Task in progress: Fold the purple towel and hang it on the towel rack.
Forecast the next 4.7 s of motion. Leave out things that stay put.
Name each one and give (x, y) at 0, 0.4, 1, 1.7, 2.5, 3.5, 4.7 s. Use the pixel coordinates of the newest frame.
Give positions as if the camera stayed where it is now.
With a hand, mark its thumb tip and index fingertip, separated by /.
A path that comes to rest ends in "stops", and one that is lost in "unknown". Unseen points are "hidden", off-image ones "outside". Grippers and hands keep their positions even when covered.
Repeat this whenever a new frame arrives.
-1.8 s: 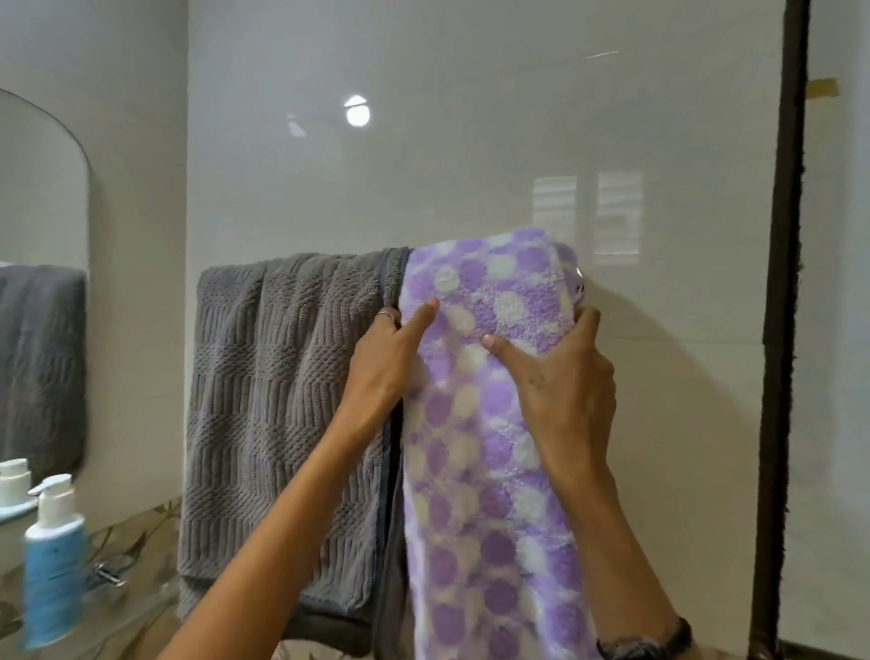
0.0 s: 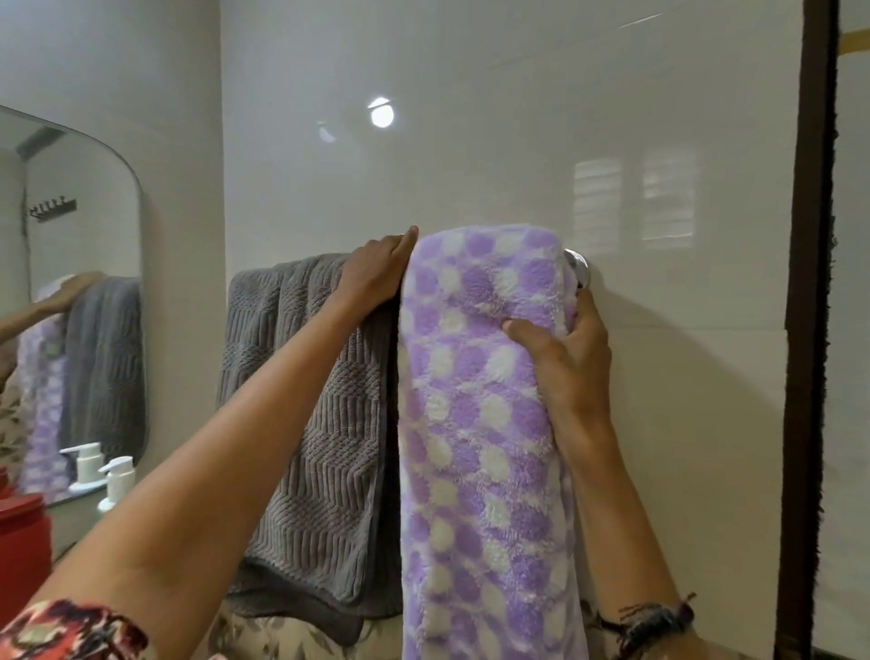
purple and white polka-dot towel: (487, 442) (448, 444) (478, 611) outside outside outside (435, 449)
left hand: (411, 235)/(402, 254) (426, 260)/(427, 279) (449, 470)/(477, 430) (427, 505)/(451, 489) (501, 592)/(498, 628) (321, 653)/outside (324, 374)/(299, 222)
right hand: (507, 322)/(539, 270) (519, 496)/(547, 473) (550, 503)/(553, 493) outside/(505, 563) (600, 610)/(574, 569) (600, 535)/(598, 540) (555, 353)/(577, 202)

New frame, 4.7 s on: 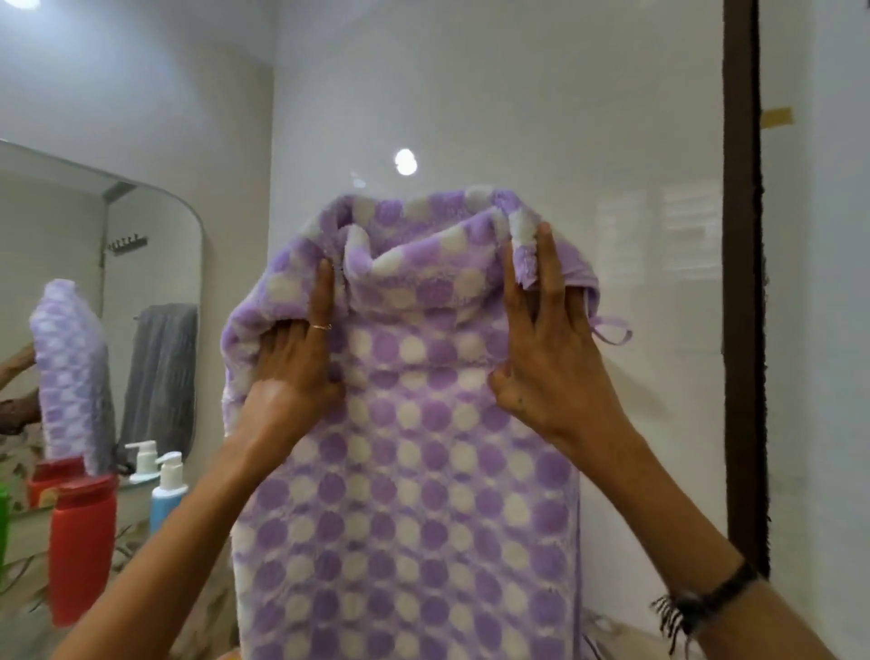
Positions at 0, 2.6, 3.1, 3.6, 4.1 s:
purple and white polka-dot towel: (415, 435) (397, 384) (367, 401) (349, 416) (344, 398)
left hand: (336, 378)/(319, 263) (362, 293)/(351, 295) (316, 289)/(327, 291) (292, 327)/(285, 344) (273, 285)/(281, 285)
right hand: (512, 364)/(519, 249) (405, 282)/(413, 294) (381, 290)/(400, 274) (407, 347)/(432, 340) (380, 244)/(406, 241)

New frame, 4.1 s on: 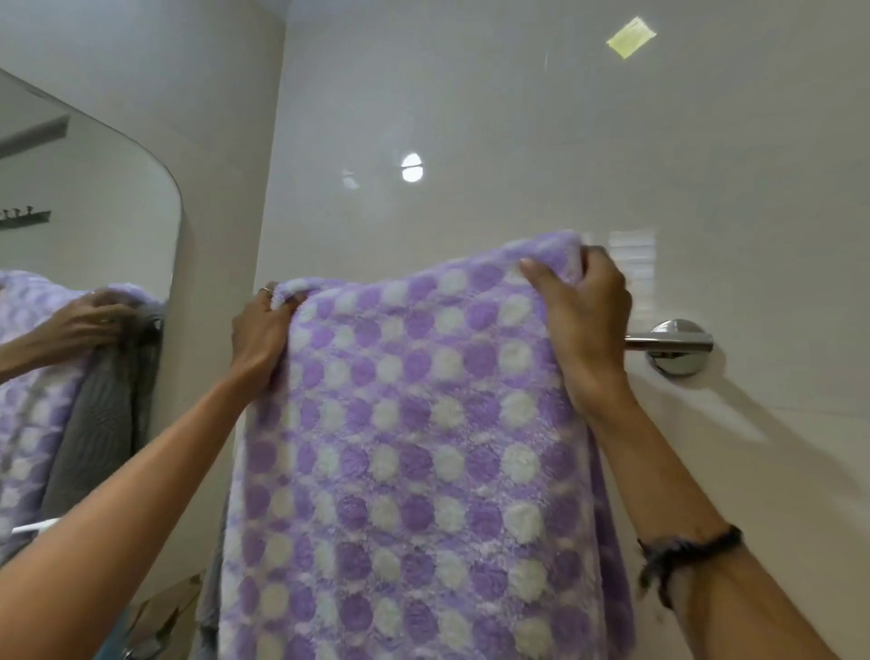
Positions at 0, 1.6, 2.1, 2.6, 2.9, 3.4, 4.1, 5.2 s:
purple and white polka-dot towel: (421, 463) (504, 479) (509, 468) (533, 486) (526, 477) (524, 521) (516, 540) (499, 456)
left hand: (301, 294)/(307, 295) (384, 280)/(356, 283) (441, 277)/(457, 280) (426, 291)/(423, 307) (400, 300)/(393, 285) (407, 319)/(384, 331) (407, 339)/(407, 365) (427, 278)/(422, 289)
right hand: (526, 252)/(547, 252) (665, 300)/(692, 291) (580, 251)/(592, 278) (541, 285)/(581, 326) (483, 276)/(511, 293) (494, 308)/(513, 293) (657, 398)/(719, 392) (653, 281)/(698, 260)

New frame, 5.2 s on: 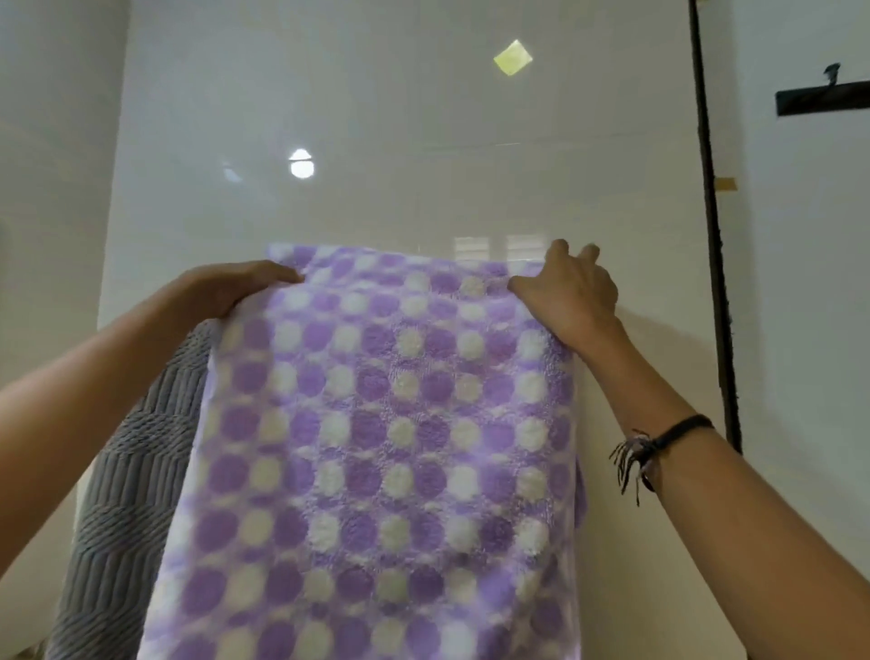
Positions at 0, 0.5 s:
left hand: (307, 279)/(305, 290) (339, 287)/(343, 289)
right hand: (517, 279)/(554, 260) (443, 294)/(474, 304)

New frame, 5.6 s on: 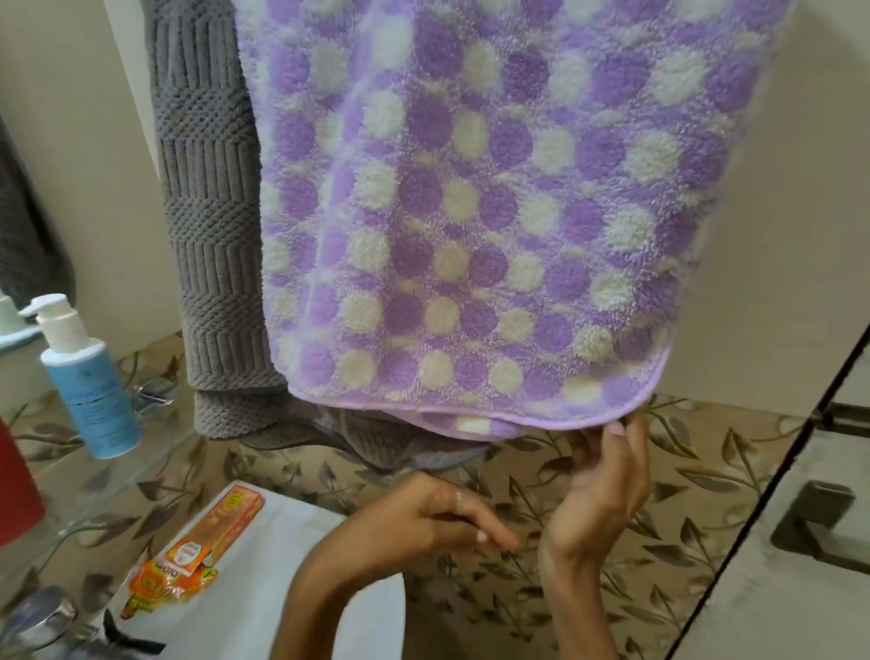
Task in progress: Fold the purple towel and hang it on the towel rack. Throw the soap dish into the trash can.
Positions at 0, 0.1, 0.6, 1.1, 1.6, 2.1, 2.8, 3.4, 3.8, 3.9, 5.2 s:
purple and white polka-dot towel: (489, 204) (485, 201) (499, 173) (518, 172) (523, 188) (501, 188) (501, 188) (501, 188) hidden hidden hidden
orange soap box: (215, 528) (215, 528) (215, 528) (215, 528) (215, 528) (215, 528) (215, 528) (215, 528) (218, 522) (219, 522) outside
left hand: (490, 537)/(523, 535) (450, 518)/(479, 517) (291, 305)/(263, 277) (310, 308)/(307, 299) (384, 187)/(354, 115) (315, 411)/(312, 371) (240, 607)/(252, 607) (201, 584)/(205, 577) (192, 555)/(179, 559) (186, 558)/(176, 556) outside
right hand: (614, 425)/(620, 372) (638, 424)/(613, 373) (560, 308)/(644, 290) (594, 311)/(667, 293) (424, 205)/(432, 132) (366, 387)/(345, 337) (249, 574)/(229, 582) (264, 513)/(253, 515) (246, 489)/(260, 480) (248, 490)/(258, 483) outside

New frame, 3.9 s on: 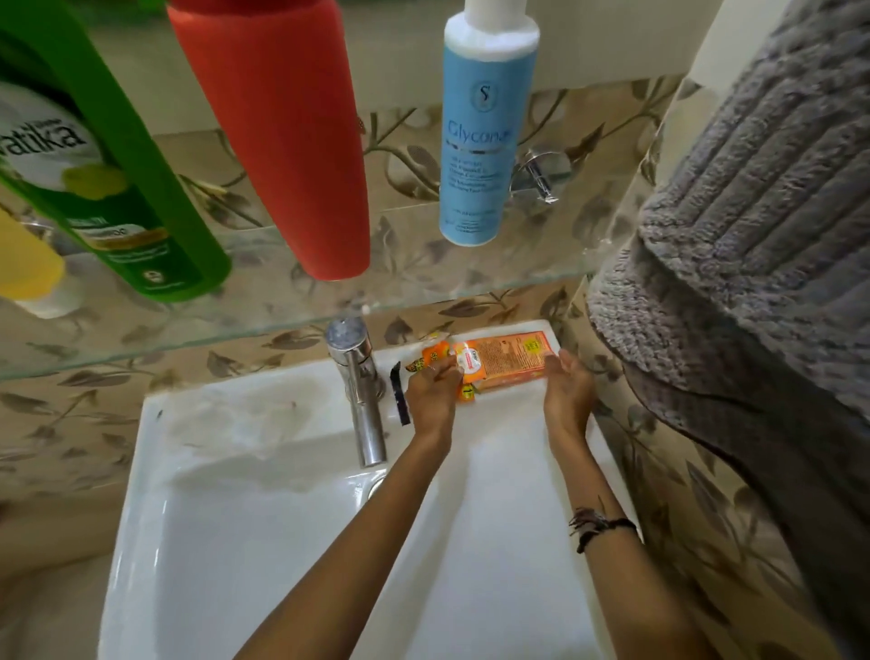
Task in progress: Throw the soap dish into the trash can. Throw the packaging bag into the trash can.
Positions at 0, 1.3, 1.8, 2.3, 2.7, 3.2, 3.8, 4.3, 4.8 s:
orange soap box: (503, 359) outside outside (205, 654) (210, 628) hidden hidden hidden hidden
orange and clear plastic packaging bag: (427, 370) (427, 370) (427, 370) (427, 370) (427, 370) (427, 370) (427, 370) (443, 384) (441, 491)
left hand: (459, 371)/(455, 357) outside outside outside outside outside (392, 502)/(411, 499) (429, 392)/(404, 355) (410, 507)/(392, 469)
right hand: (548, 352)/(561, 348) outside outside (234, 646)/(251, 621) (221, 646)/(225, 633) outside (434, 454)/(418, 454) (461, 407)/(460, 414) (469, 530)/(469, 523)

